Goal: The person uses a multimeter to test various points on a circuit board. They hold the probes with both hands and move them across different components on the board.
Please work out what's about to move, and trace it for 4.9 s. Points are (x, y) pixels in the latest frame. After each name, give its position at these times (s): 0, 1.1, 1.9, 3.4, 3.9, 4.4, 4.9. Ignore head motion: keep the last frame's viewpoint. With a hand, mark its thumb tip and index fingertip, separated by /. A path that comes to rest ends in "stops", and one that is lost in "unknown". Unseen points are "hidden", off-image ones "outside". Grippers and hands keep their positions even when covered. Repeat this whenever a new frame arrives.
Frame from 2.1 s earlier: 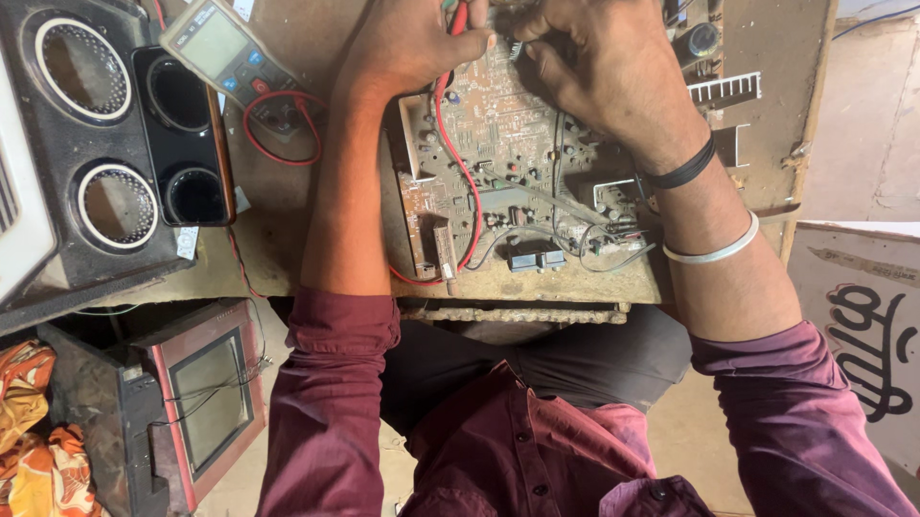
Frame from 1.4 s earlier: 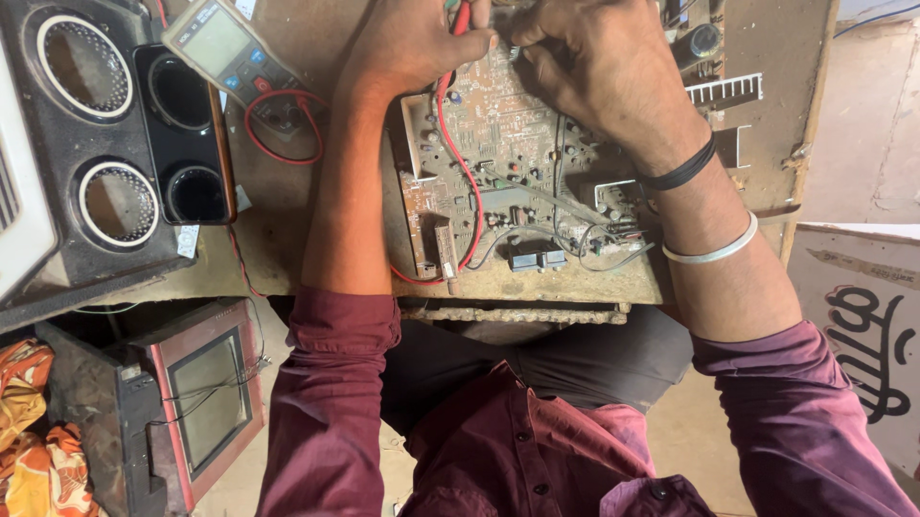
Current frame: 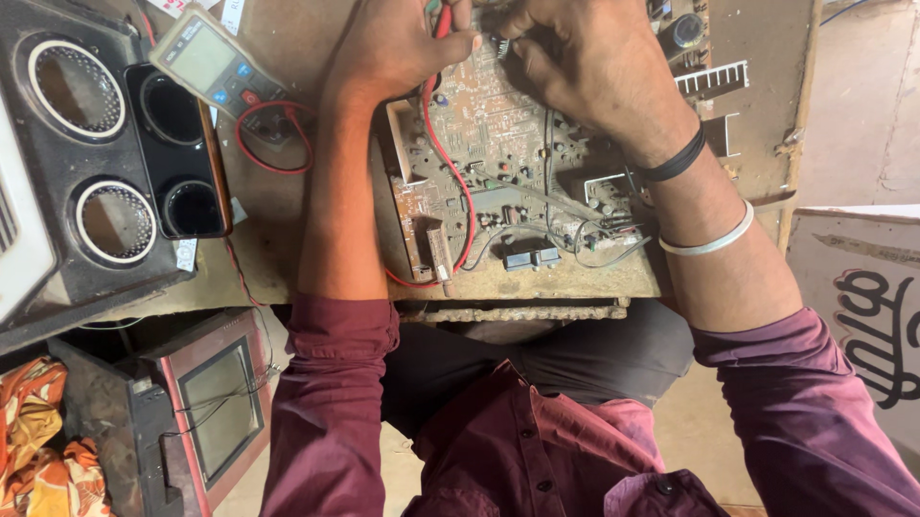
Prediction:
right hand: (529, 49)/(522, 39) (530, 45)/(521, 35) (530, 43)/(523, 17) stops

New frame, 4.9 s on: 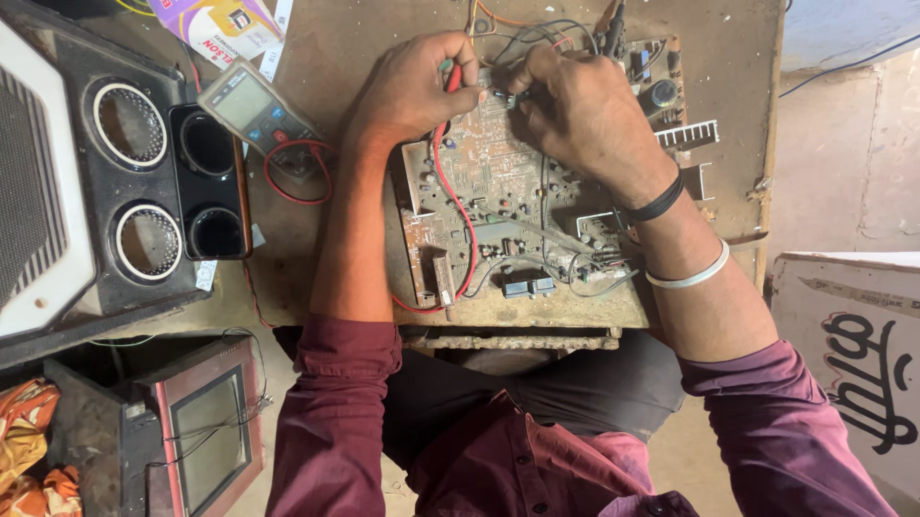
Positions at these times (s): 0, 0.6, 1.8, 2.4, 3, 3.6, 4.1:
small black IC chip: (512, 101) (514, 100) (515, 101) (511, 103) (520, 68) (517, 81) (514, 90)
left hand: (475, 98)/(460, 83) (475, 99)/(460, 83) (476, 96)/(463, 82) (477, 98)/(462, 82) (487, 101)/(460, 84) (495, 97)/(462, 90) (498, 87)/(465, 86)
right hand: (525, 109)/(522, 83) (528, 103)/(523, 82) (532, 104)/(523, 82) (525, 107)/(517, 89) (539, 76)/(536, 52) (603, 17)/(622, 12) (528, 95)/(524, 71)

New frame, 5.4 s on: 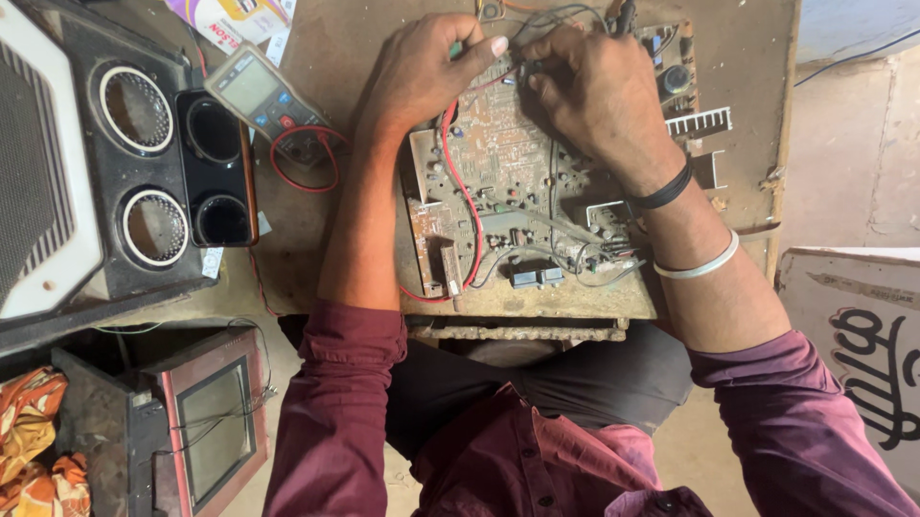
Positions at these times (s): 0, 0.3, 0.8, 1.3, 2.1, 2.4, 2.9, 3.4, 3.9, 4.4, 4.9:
small black IC chip: (523, 69) (523, 73) (528, 57) (530, 53) (507, 88) (502, 81) stops
left hand: (503, 47)/(465, 61) (503, 48)/(465, 61) (500, 47)/(465, 64) (507, 69)/(470, 69) (496, 61)/(473, 66) (490, 63)/(469, 66) (501, 56)/(472, 66) (494, 57)/(472, 67) (498, 62)/(476, 67) (493, 67)/(473, 69) (499, 64)/(467, 65)
right hand: (534, 79)/(534, 56) (533, 79)/(536, 54) (547, 66)/(543, 46) (553, 54)/(550, 44) (529, 86)/(518, 75) (525, 89)/(517, 74) (524, 90)/(518, 75) (522, 91)/(522, 76) (521, 99)/(516, 70) (516, 95)/(503, 65) (512, 95)/(505, 72)

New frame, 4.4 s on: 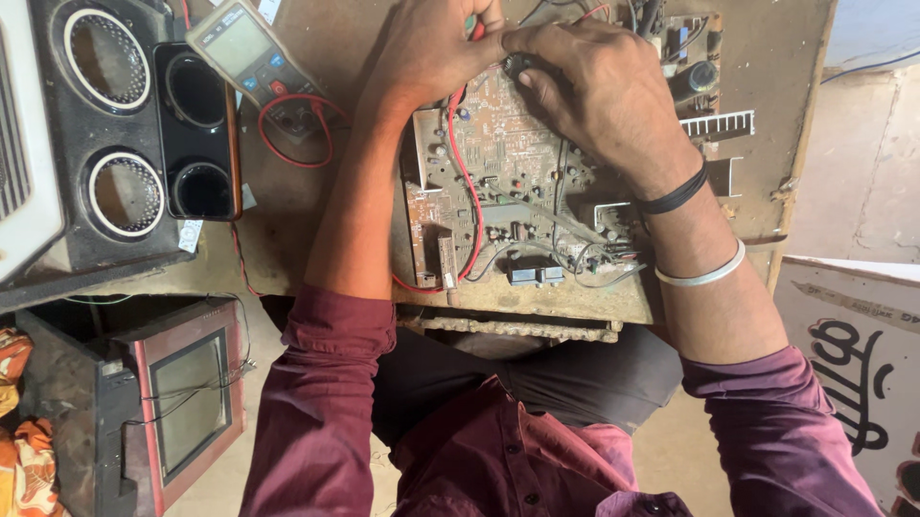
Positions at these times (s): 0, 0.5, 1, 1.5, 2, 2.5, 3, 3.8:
small black IC chip: (515, 65) (512, 64) (517, 69) (523, 66) (535, 53) (531, 55) (525, 67) (517, 69)
right hand: (531, 79)/(520, 45) (526, 79)/(522, 53) (534, 76)/(539, 53) (547, 65)/(549, 49) (555, 51)/(557, 34) (552, 56)/(557, 35) (540, 70)/(544, 48) (527, 73)/(534, 50)

